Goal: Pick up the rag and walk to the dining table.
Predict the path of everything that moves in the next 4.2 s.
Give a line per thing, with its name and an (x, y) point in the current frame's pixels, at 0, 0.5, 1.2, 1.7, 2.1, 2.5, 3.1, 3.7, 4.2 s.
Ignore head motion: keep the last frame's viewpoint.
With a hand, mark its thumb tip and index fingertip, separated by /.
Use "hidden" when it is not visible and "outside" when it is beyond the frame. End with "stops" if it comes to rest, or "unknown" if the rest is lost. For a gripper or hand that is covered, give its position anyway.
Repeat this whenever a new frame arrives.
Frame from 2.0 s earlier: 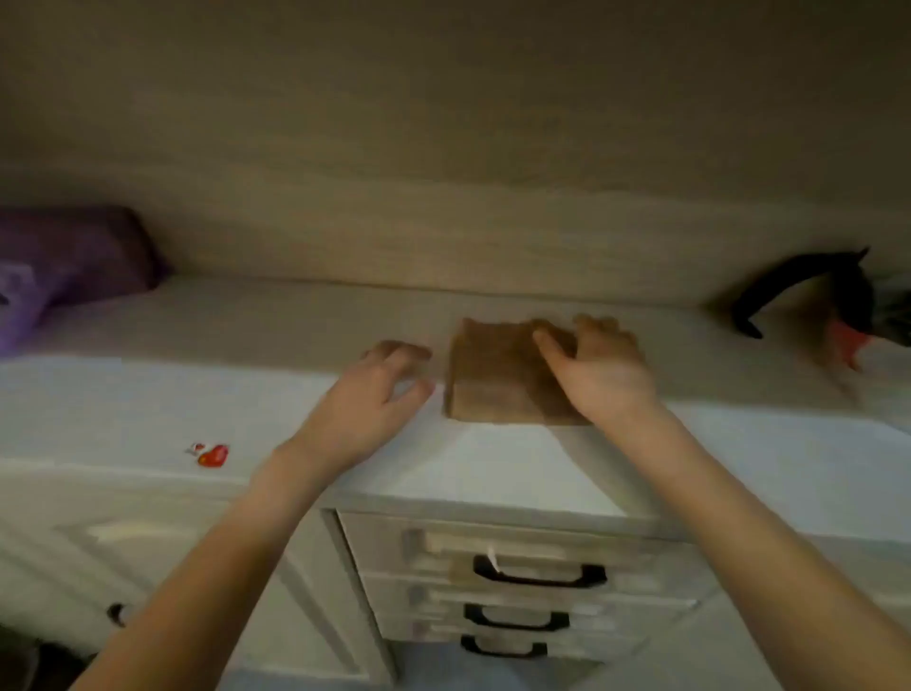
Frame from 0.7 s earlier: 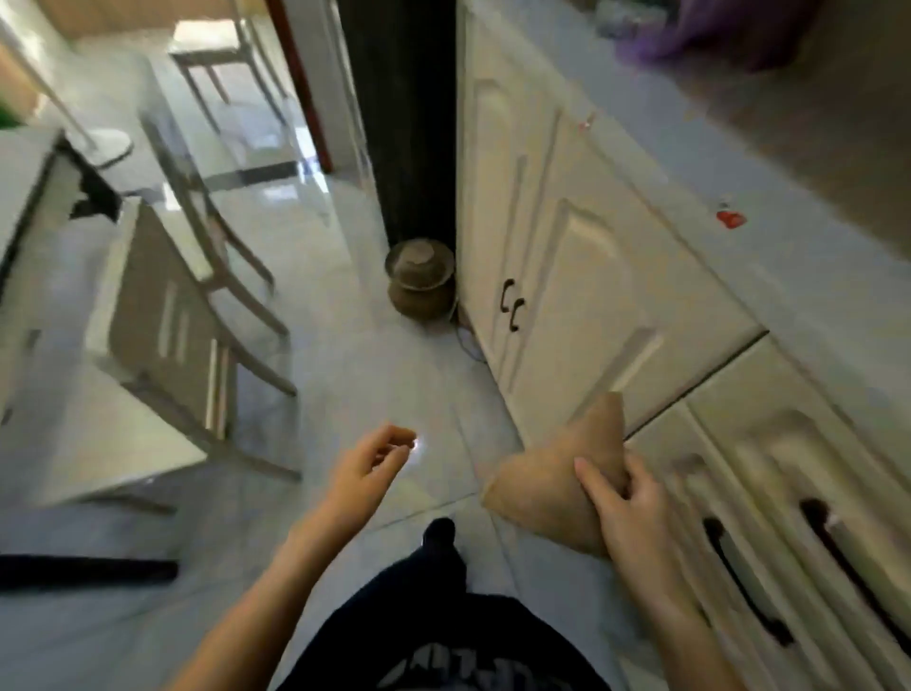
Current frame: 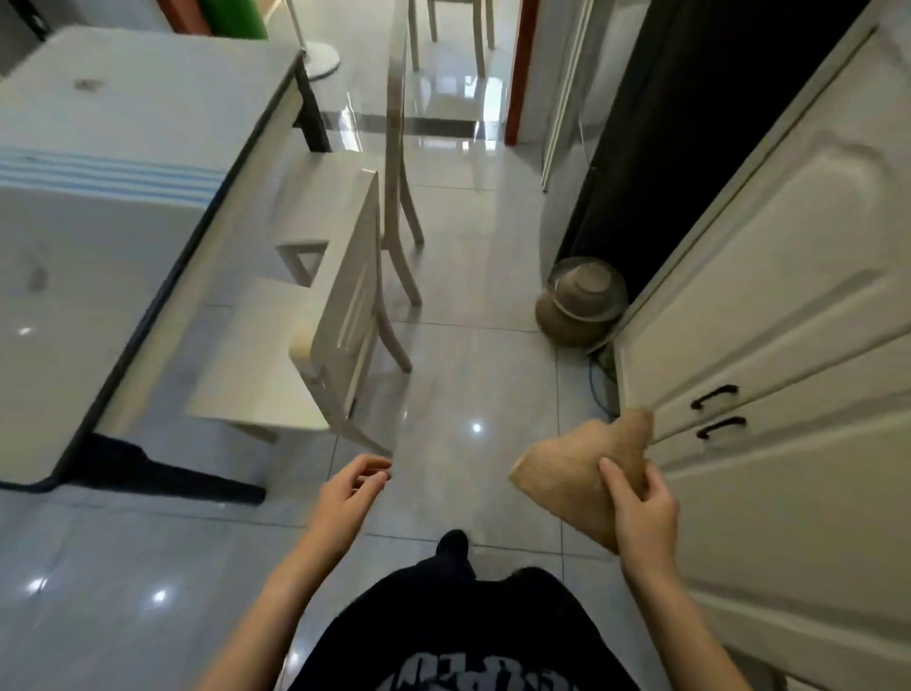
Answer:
brown rag: (587, 476) (641, 324) (563, 118) (559, 45) outside outside outside outside outside
left hand: (389, 477)/(397, 475) (472, 287)/(479, 286) (446, 110)/(448, 129) (458, 19)/(461, 34) outside outside outside outside outside
right hand: (605, 463)/(609, 450) (656, 309)/(659, 305) (571, 105)/(574, 109) (568, 30)/(572, 36) outside outside outside outside outside

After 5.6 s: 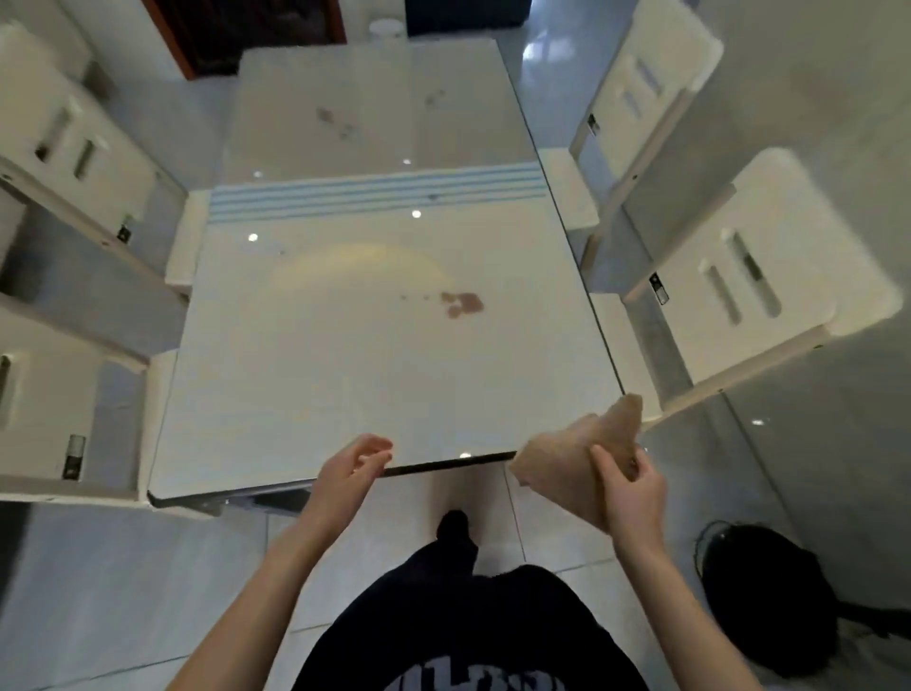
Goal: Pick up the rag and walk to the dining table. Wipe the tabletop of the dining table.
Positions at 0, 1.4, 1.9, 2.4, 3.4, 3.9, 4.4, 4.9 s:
brown rag: (578, 460) (522, 263) (498, 298) (528, 289) (491, 300) (425, 249) (533, 289) (442, 298)
left hand: (391, 456)/(397, 455) (414, 347)/(398, 324) stops
right hand: (597, 450)/(601, 443) (506, 275)/(504, 253) (482, 316)/(475, 291) (512, 306)/(503, 282) (478, 321)/(464, 297) (409, 264)/(403, 248) (510, 295)/(515, 282) (428, 318)/(415, 300)

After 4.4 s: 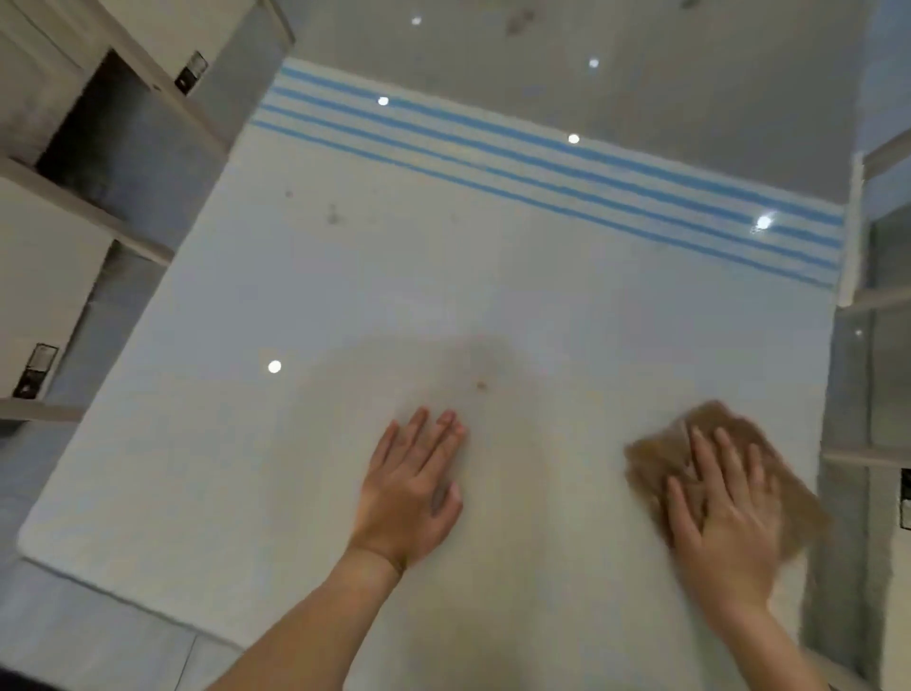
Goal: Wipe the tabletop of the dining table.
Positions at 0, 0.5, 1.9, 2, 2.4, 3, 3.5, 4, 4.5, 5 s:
brown rag: (723, 484) (549, 413) (591, 407) (591, 405) (525, 254) (498, 269) (293, 247) (309, 150) (633, 247) (410, 524)
left hand: (454, 482)/(459, 426) (454, 480)/(457, 424) (384, 445)/(383, 387) (321, 405)/(313, 350) (278, 380)/(272, 333) (279, 381)/(273, 334) (285, 385)/(276, 334) (286, 385)/(276, 333) (280, 382)/(273, 336) (276, 385)/(272, 335)
right hand: (673, 473)/(691, 435) (508, 438)/(502, 391) (541, 415)/(554, 370) (541, 413)/(556, 368) (477, 256)/(496, 222) (459, 289)/(469, 251) (267, 277)/(255, 243) (261, 161)/(271, 130) (587, 232)/(612, 217) (389, 566)/(359, 507)

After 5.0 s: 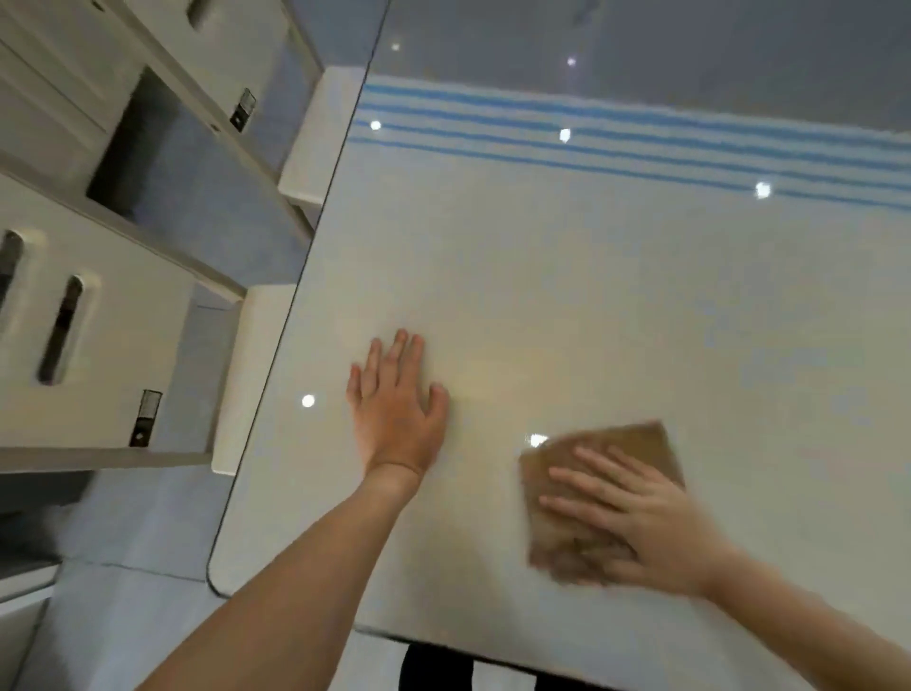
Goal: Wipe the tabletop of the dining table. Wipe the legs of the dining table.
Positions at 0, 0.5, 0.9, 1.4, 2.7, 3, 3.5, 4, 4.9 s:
brown rag: (601, 502) (490, 579) (495, 575) (404, 274) (369, 668) outside outside (353, 690) (329, 548)
left hand: (434, 386)/(415, 340) (433, 384)/(415, 337) (311, 454)/(305, 402) (275, 484)/(275, 435) (253, 511)/(266, 457) (38, 678)/(88, 640) outside (230, 612)/(246, 576) (318, 522)/(326, 521)
right hand: (585, 548)/(545, 492) (454, 618)/(435, 554) (466, 616)/(439, 555) (357, 295)/(365, 256) (375, 646)/(384, 632) outside outside (390, 679)/(376, 661) (322, 552)/(332, 538)

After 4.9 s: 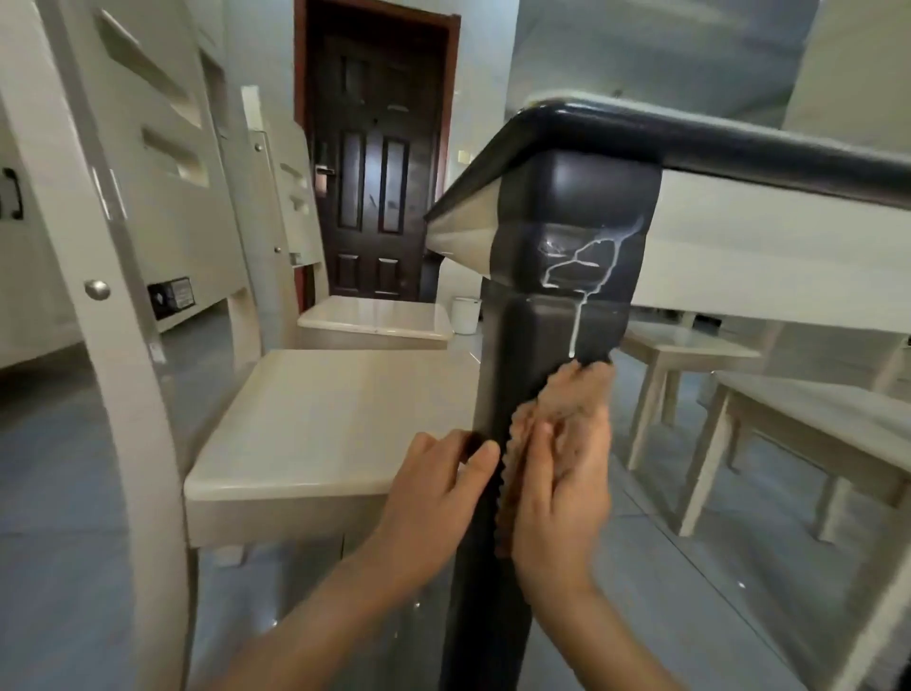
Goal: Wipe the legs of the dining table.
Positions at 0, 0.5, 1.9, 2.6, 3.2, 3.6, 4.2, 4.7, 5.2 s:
brown rag: (552, 439) (569, 406) (612, 359) (681, 369) (572, 393) (581, 373) (613, 316) (625, 280) (542, 265)
left hand: (493, 447)/(497, 471) (496, 408)/(506, 416) (505, 403)/(511, 383) (506, 400)/(510, 376) (505, 410)/(509, 373) (504, 403)/(507, 372) (509, 399)/(508, 372) (501, 406)/(502, 368) (503, 404)/(499, 363)
right hand: (554, 419)/(564, 382) (576, 389)/(560, 395) (616, 306)/(593, 307) (717, 331)/(673, 353) (534, 401)/(551, 333) (536, 383)/(554, 308) (574, 339)/(590, 257) (573, 302)/(570, 214) (500, 302)/(483, 238)

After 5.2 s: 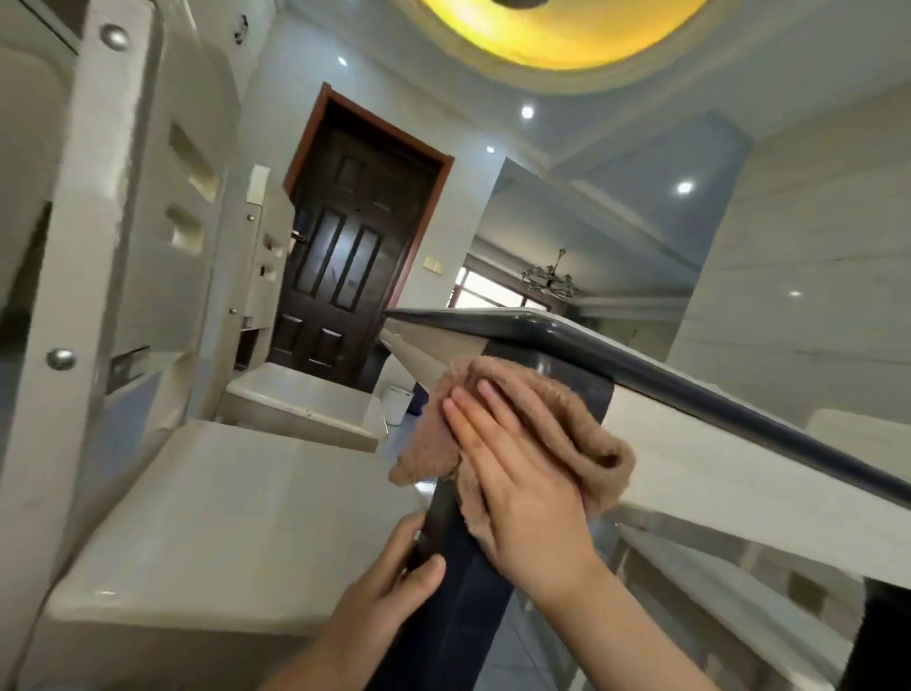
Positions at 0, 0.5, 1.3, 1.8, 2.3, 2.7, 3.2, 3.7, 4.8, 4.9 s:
brown rag: (512, 435) (526, 502) outside outside outside (445, 669) outside hidden hidden hidden
left hand: (453, 560)/(449, 505) (450, 563)/(459, 515) (442, 558)/(451, 534) (433, 555)/(446, 525) (439, 547)/(457, 530) (437, 548)/(452, 525) (441, 563)/(451, 533) unknown
right hand: (470, 458)/(466, 396) (483, 534)/(477, 454) outside unknown

